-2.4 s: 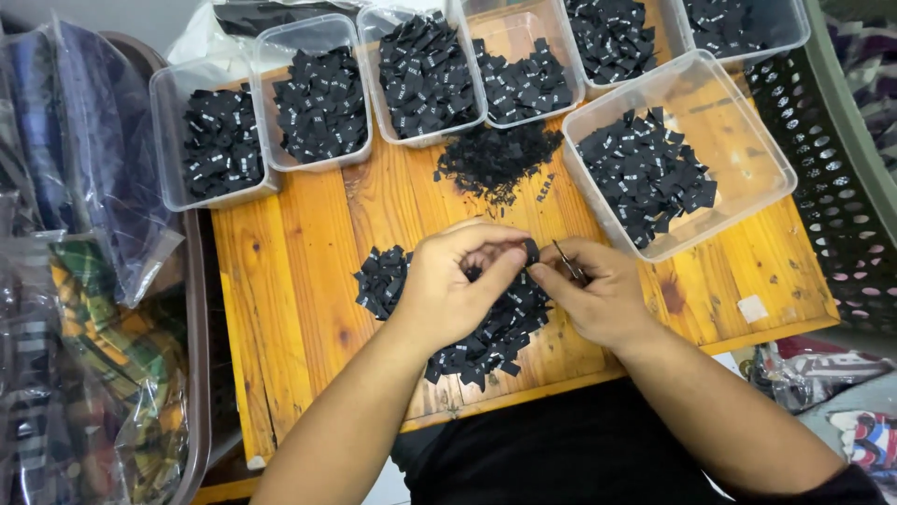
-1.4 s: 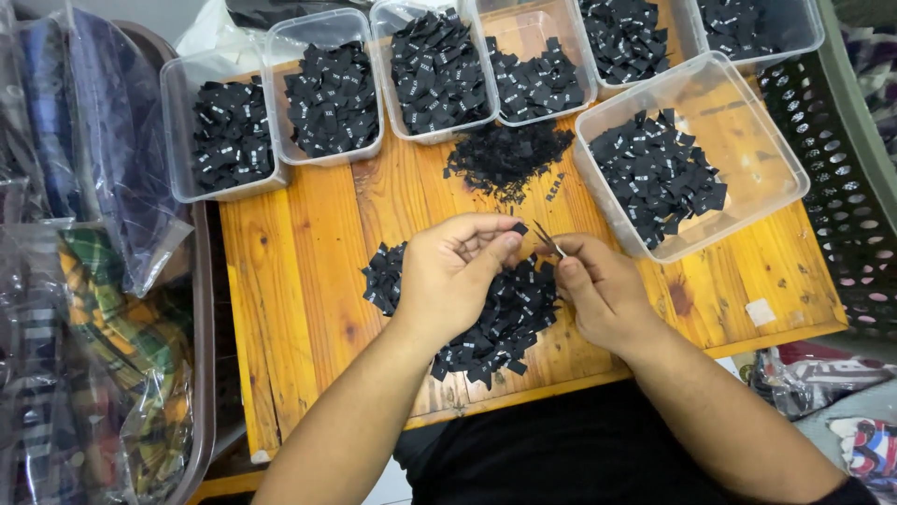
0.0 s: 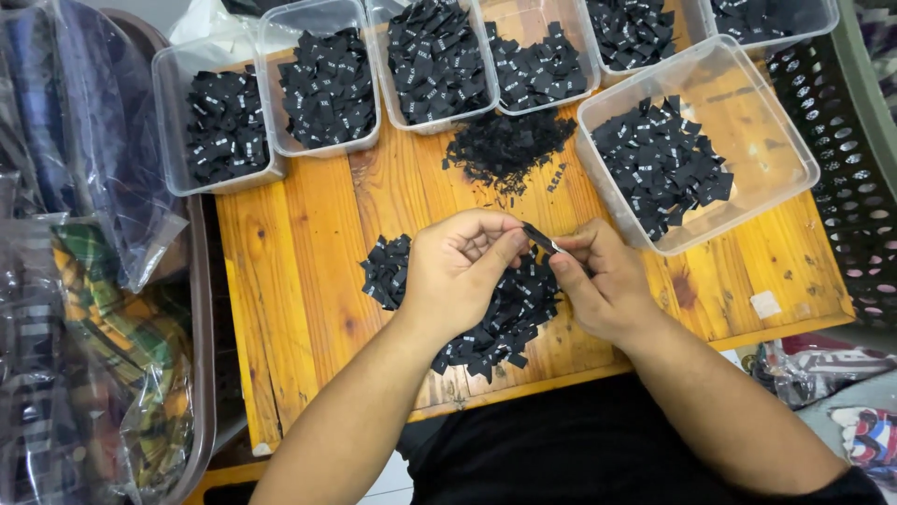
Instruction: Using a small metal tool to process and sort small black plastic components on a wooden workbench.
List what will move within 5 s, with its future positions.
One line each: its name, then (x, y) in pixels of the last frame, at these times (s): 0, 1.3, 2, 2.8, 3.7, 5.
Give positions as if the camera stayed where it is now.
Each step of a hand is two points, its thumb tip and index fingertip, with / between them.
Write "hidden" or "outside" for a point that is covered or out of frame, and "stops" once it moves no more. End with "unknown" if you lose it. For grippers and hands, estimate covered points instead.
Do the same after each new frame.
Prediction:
small metal thread snips: (548, 244) (556, 226) (556, 228) (556, 228) (551, 236) (549, 239)
small black label: (526, 230) (513, 214) (507, 212) (505, 224) (523, 222) (527, 230)
left hand: (517, 235)/(523, 228) (510, 223)/(518, 201) (509, 224)/(502, 203) (511, 227)/(506, 200) (521, 232)/(519, 207) (523, 231)/(527, 225)
right hand: (561, 256)/(560, 246) (572, 237)/(569, 232) (569, 241)/(566, 233) (570, 243)/(565, 236) (565, 249)/(559, 241) (560, 249)/(560, 243)

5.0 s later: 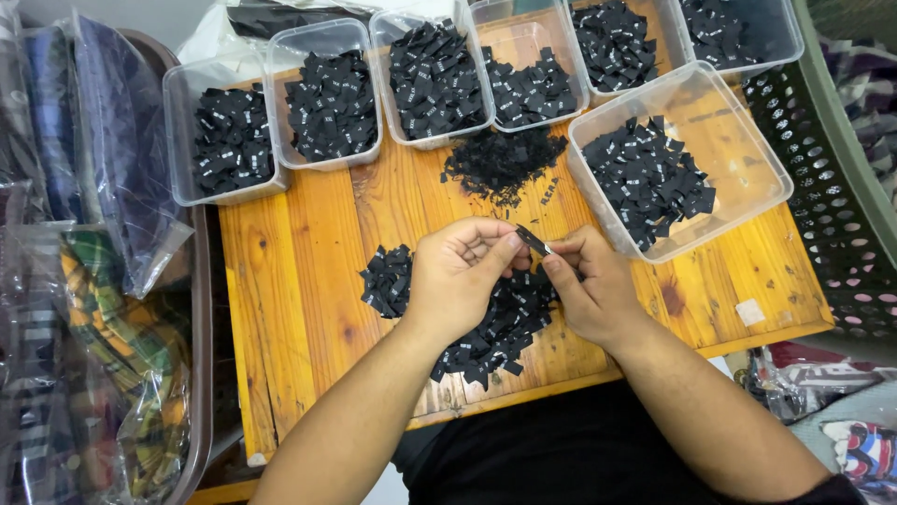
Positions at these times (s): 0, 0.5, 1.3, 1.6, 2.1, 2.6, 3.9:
small metal thread snips: (541, 248) (541, 248) (540, 249) (540, 248) (541, 250) (549, 226) (572, 230)
left hand: (517, 238)/(520, 233) (514, 237)/(517, 232) (514, 239)/(518, 235) (513, 239)/(519, 236) (513, 240)/(516, 237) (501, 226)/(513, 219) (501, 231)/(520, 246)
right hand: (551, 257)/(552, 252) (547, 256)/(548, 253) (552, 258)/(550, 254) (548, 258)/(549, 254) (545, 258)/(548, 256) (564, 238)/(558, 234) (591, 245)/(579, 234)

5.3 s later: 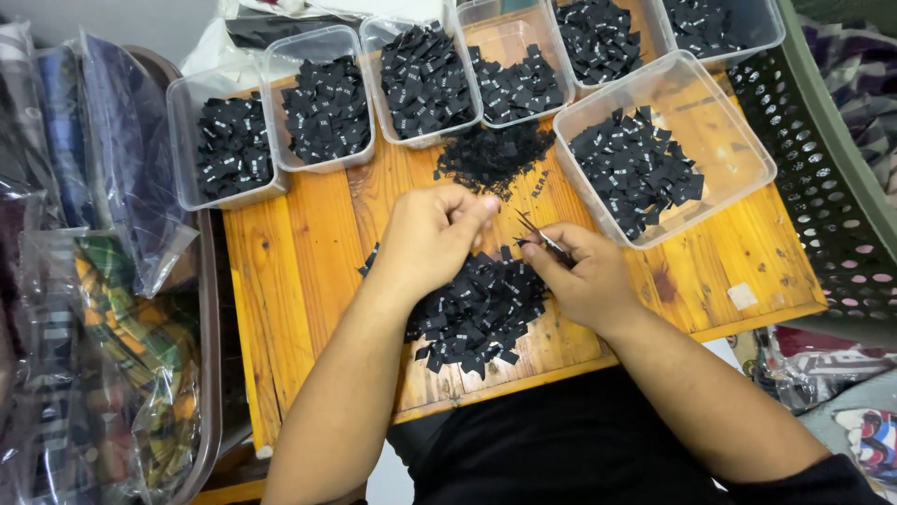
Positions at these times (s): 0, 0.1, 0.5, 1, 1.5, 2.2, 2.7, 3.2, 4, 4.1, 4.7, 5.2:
small metal thread snips: (547, 241) (546, 239) (542, 243) (560, 238) (549, 244) (554, 237) (544, 225) (540, 224) stops
small black label: (521, 241) (521, 239) (515, 234) (522, 229) (527, 242) (530, 236) (509, 201) (518, 208) (522, 212) (521, 212) (515, 207) (513, 211)
left hand: (492, 205)/(494, 223) (508, 226)/(512, 226) (509, 230)/(514, 220) (520, 228)/(515, 216) (523, 245)/(526, 232) (524, 243)/(529, 231) (508, 208)/(509, 198) (514, 213)/(516, 208) (518, 220)/(520, 215) (518, 220)/(520, 214) (511, 213)/(515, 208) (510, 221)/(514, 215)
right hand: (528, 246)/(526, 241) (529, 243)/(527, 237) (523, 250)/(523, 244) (527, 250)/(533, 226) (529, 247)/(533, 244) (539, 231)/(535, 224) (559, 234)/(543, 222) (551, 237)/(545, 223) (551, 235)/(548, 229) stops

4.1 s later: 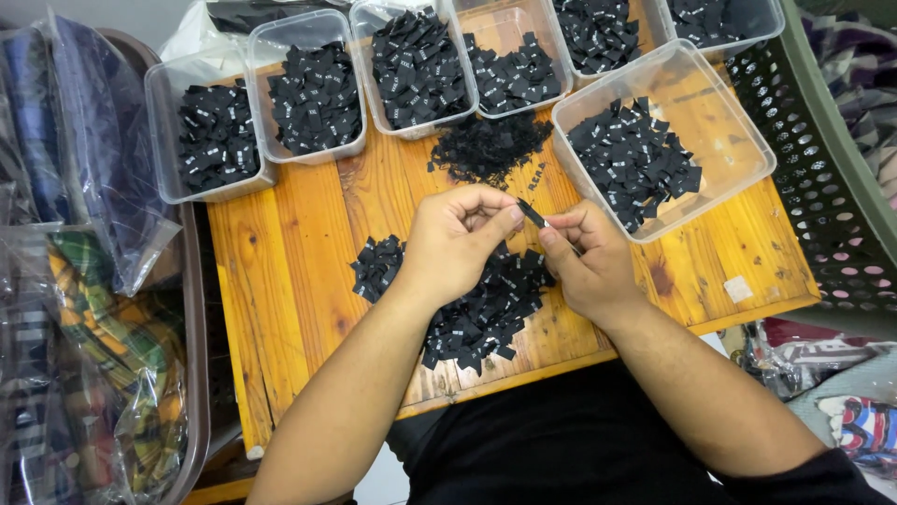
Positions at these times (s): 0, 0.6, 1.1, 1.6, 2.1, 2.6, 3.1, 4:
small black label: (520, 206) (514, 200) (512, 205) (510, 200) (497, 203) (500, 189) (514, 196) (520, 200)
left hand: (516, 214)/(518, 208) (510, 207)/(514, 202) (509, 216)/(513, 209) (509, 208)/(511, 193) (504, 209)/(506, 194) (502, 197)/(502, 176) (513, 199)/(514, 187) (519, 204)/(519, 195)

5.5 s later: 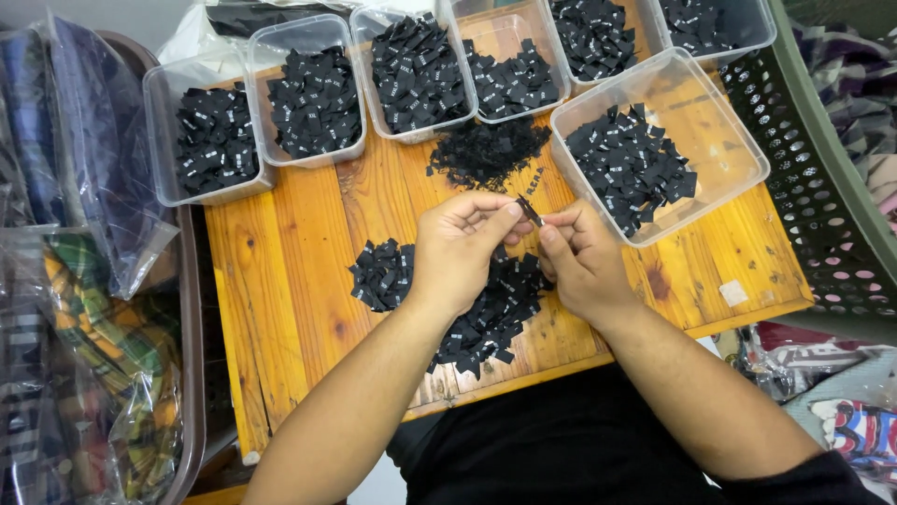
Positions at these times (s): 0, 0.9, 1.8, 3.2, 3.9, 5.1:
small metal thread snips: (534, 216) (535, 212) hidden (551, 213) (547, 216) (553, 234)
small black label: hidden hidden hidden hidden (523, 257) (516, 230)
left hand: (517, 207)/(518, 201) (516, 209)/(519, 201) (590, 157)/(601, 181) (512, 269)/(520, 258) (517, 262)/(525, 254) (507, 236)/(514, 204)
right hand: (548, 229)/(540, 223) (551, 225)/(541, 217) (521, 229)/(528, 211) (567, 225)/(556, 210) (560, 227)/(551, 210) (531, 233)/(528, 228)

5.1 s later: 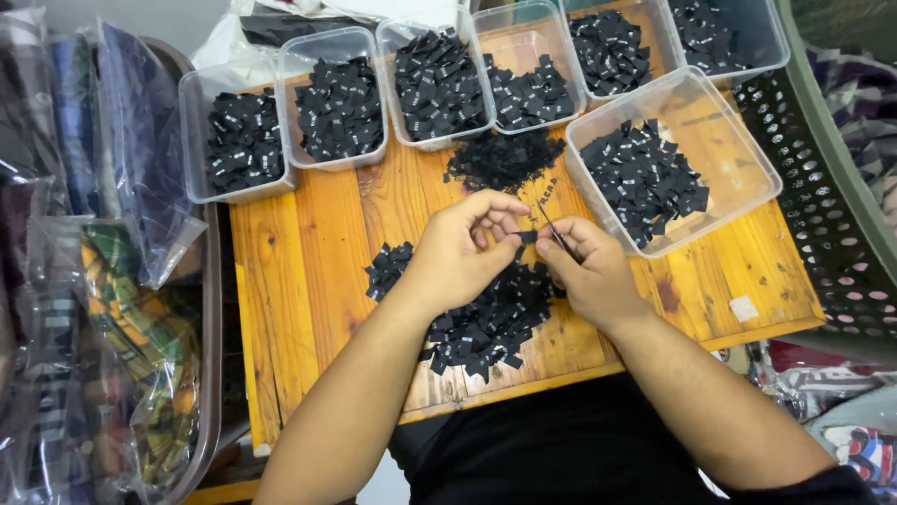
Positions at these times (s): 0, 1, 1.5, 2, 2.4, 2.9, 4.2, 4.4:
small metal thread snips: (563, 243) (569, 239) (554, 230) (547, 239) (547, 241) (546, 242) (556, 226) (555, 224)
small black label: (527, 237) (536, 229) (532, 221) (532, 227) (533, 228) (533, 231) (512, 216) (506, 212)
left hand: (518, 242)/(526, 212) (537, 233)/(531, 225) (529, 229)/(529, 214) (529, 234)/(529, 228) (525, 235)/(530, 226) (527, 234)/(532, 231) (509, 218)/(514, 195) (498, 213)/(498, 192)
right hand: (541, 241)/(539, 236) (542, 243)/(544, 227) (564, 235)/(540, 230) (555, 244)/(538, 249) (553, 243)/(539, 251) (552, 243)/(540, 255) (573, 233)/(548, 236) (573, 233)/(548, 236)

